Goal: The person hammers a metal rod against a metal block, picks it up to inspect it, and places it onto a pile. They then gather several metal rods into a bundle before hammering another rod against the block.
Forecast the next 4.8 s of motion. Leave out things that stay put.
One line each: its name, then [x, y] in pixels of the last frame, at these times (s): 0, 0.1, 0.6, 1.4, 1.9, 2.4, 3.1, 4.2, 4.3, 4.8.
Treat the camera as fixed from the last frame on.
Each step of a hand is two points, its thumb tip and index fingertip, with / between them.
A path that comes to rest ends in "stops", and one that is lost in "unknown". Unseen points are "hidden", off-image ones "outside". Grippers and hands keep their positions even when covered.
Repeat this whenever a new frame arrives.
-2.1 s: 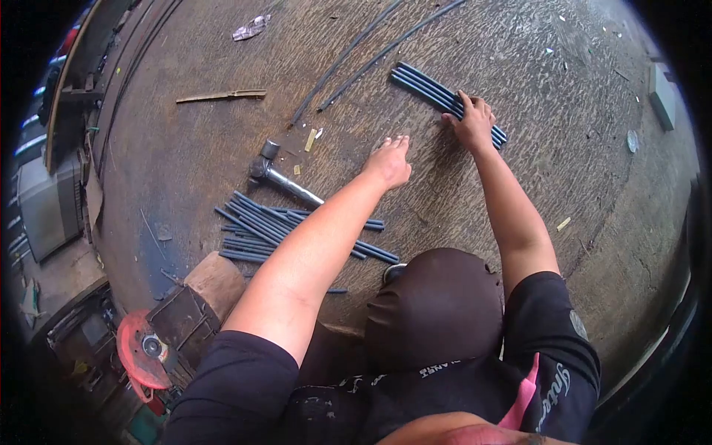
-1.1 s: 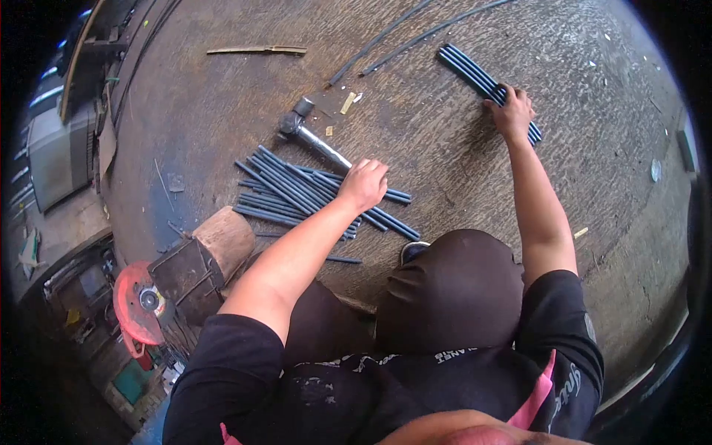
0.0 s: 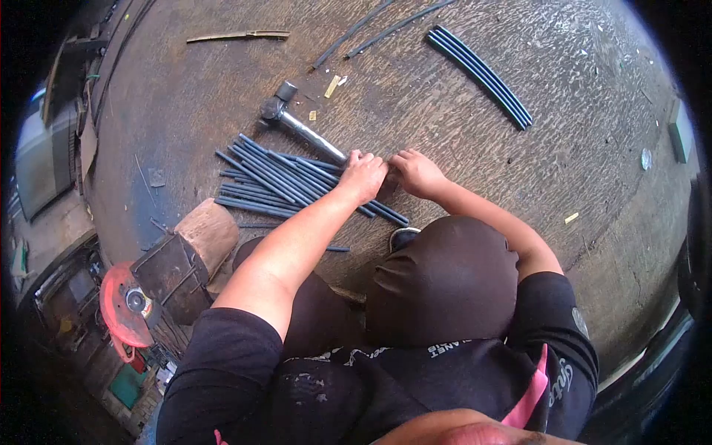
bundle of metal rods: [484, 73] [484, 73] [484, 73] [484, 73] [484, 73] [484, 73] [484, 73] [498, 61] [498, 60] [503, 55]
short metal rod: hidden hidden [334, 171] [446, 66] [528, 38] [534, 34] [537, 33] [540, 28] stops
left hand: [375, 180]/[379, 172] [374, 182]/[379, 173] [375, 174]/[376, 160] [453, 67]/[449, 75] [459, 140]/[438, 114] [459, 156]/[443, 129] [447, 155]/[443, 131] [444, 154]/[443, 132] unknown
right hand: [392, 177]/[393, 167] [392, 174]/[393, 162] [380, 168]/[381, 173] [427, 107]/[423, 108] [508, 39]/[511, 53] [522, 37]/[528, 47] [516, 39]/[527, 51] [500, 79]/[498, 62] [503, 79]/[502, 63] [510, 69]/[509, 58]

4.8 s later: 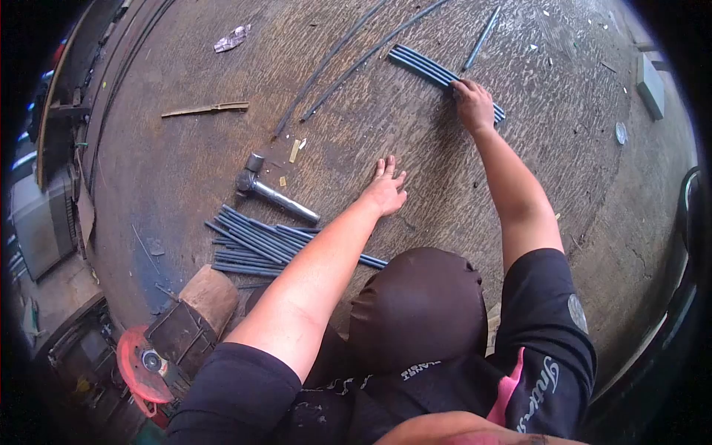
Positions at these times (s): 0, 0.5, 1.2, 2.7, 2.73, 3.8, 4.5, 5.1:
right hand: [458, 93]/[454, 82] [459, 82]/[463, 76] [460, 79]/[459, 73] [212, 278]/[210, 264] [208, 290]/[206, 275] [243, 330]/[239, 322] [244, 369]/[240, 358] [245, 356]/[239, 347]

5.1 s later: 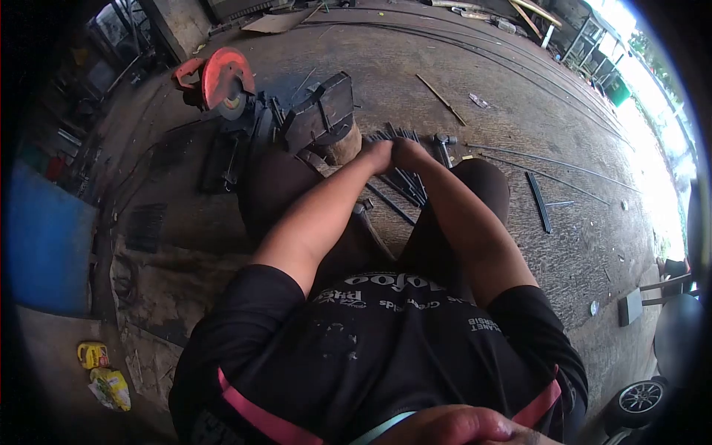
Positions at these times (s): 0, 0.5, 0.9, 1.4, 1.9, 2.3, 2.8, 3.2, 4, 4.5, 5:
short metal rod: hidden hidden hidden hidden hidden [386, 154] [380, 145] [371, 102] [344, 43] [347, 66] [354, 78]
left hand: [394, 160]/[393, 153] [394, 165]/[396, 159] [395, 163]/[396, 158] [398, 143]/[398, 140] [397, 117]/[395, 116] [388, 146]/[384, 146] [384, 130]/[376, 135] [381, 89]/[377, 94] [292, 16]/[331, 18] [282, 8]/[340, 1] [287, 9]/[344, 8]
right hand: [390, 156]/[391, 151] [395, 168]/[395, 163] [393, 167]/[392, 163] [396, 145]/[394, 140] [402, 139]/[406, 138] [387, 158]/[389, 158] [379, 148]/[378, 150] [360, 209]/[369, 211] [360, 57]/[362, 62] [358, 76]/[359, 83] [362, 82]/[361, 94]

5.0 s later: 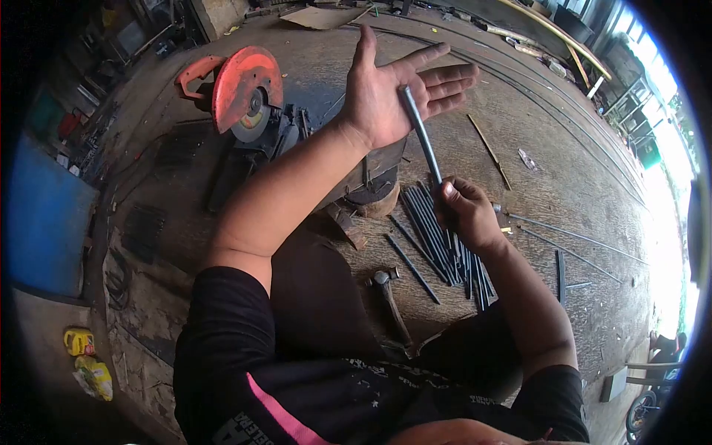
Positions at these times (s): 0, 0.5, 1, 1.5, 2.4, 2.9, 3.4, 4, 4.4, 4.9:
short metal rod: [433, 167] [523, 129] [492, 135] [470, 124] [373, 213] [387, 196] [367, 145] [355, 142] stops
wooden-handled ball-peen hammer: [392, 304] [392, 304] [392, 304] [392, 304] [392, 304] [392, 302] [399, 275] [452, 146] [423, 153] [463, 59]
left hand: [358, 27]/[453, 52] [378, 42]/[446, 63] [390, 44]/[463, 60] [444, 105]/[468, 117] [382, 217]/[366, 216] [397, 198]/[382, 201] [381, 141]/[366, 149] [368, 141]/[357, 147] [361, 142]/[353, 146] [370, 138]/[356, 145]
right hand: [445, 182]/[436, 194] [559, 128]/[539, 122] [524, 149]/[507, 139] [491, 127]/[476, 124] [389, 243]/[390, 249] [376, 301]/[385, 297] [382, 274]/[387, 262] [435, 86]/[437, 102] [393, 114]/[402, 111] outside

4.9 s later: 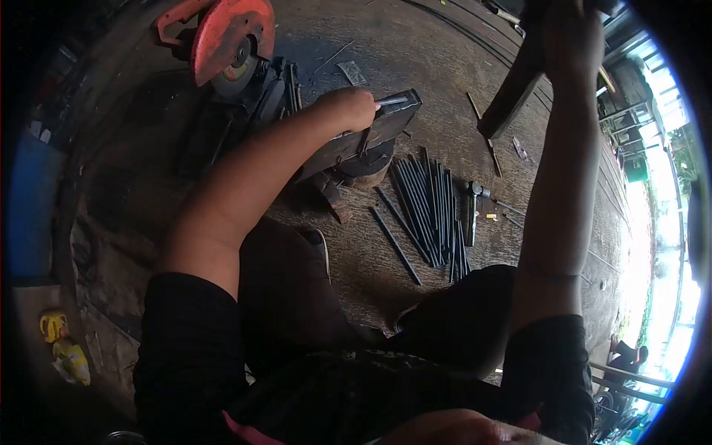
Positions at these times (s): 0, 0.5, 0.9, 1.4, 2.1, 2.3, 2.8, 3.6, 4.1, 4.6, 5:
wooden-handled ball-peen hammer: [532, 58] [458, 115] [536, 64] [461, 120] [550, 62] [486, 96] [483, 94] [467, 130] [462, 140] [492, 94] [513, 93]
right hand: outside [456, 61]/[454, 58] outside [449, 57]/[449, 59] unknown

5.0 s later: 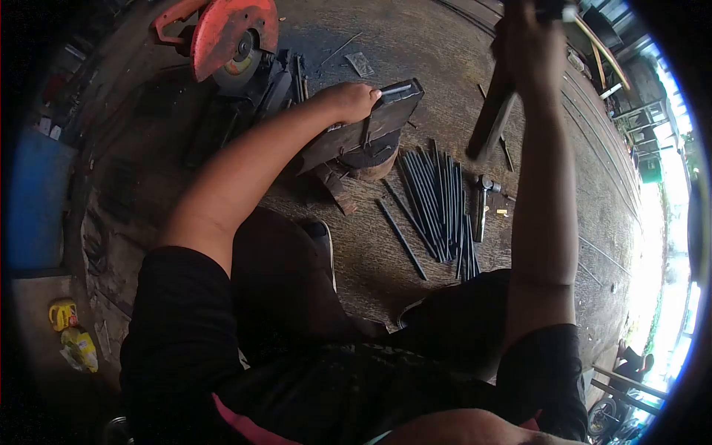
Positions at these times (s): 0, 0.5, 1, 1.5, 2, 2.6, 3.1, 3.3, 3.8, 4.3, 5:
wooden-handled ball-peen hammer: [510, 76] [489, 104] [457, 133] [465, 135] [506, 74] [486, 89] [506, 82] [451, 130] [454, 101] [510, 76] [476, 94]
left hand: [384, 93]/[367, 103] [386, 94]/[365, 109] [383, 93]/[360, 108] [387, 92]/[363, 105] [380, 96]/[367, 99] [381, 96]/[366, 99] [374, 96]/[362, 94] [376, 98]/[367, 94] [373, 97]/[365, 94] [368, 94]/[357, 93] [376, 99]/[367, 94]
right hand: outside/[506, 19] [483, 30]/[479, 48] [431, 76]/[439, 78] [433, 82]/[438, 83] [519, 16]/[505, 31] [487, 29]/[486, 47] [528, 10]/[508, 19] [426, 75]/[437, 70] [453, 47]/[450, 54] [543, 11]/[520, 21] [467, 34]/[470, 44]

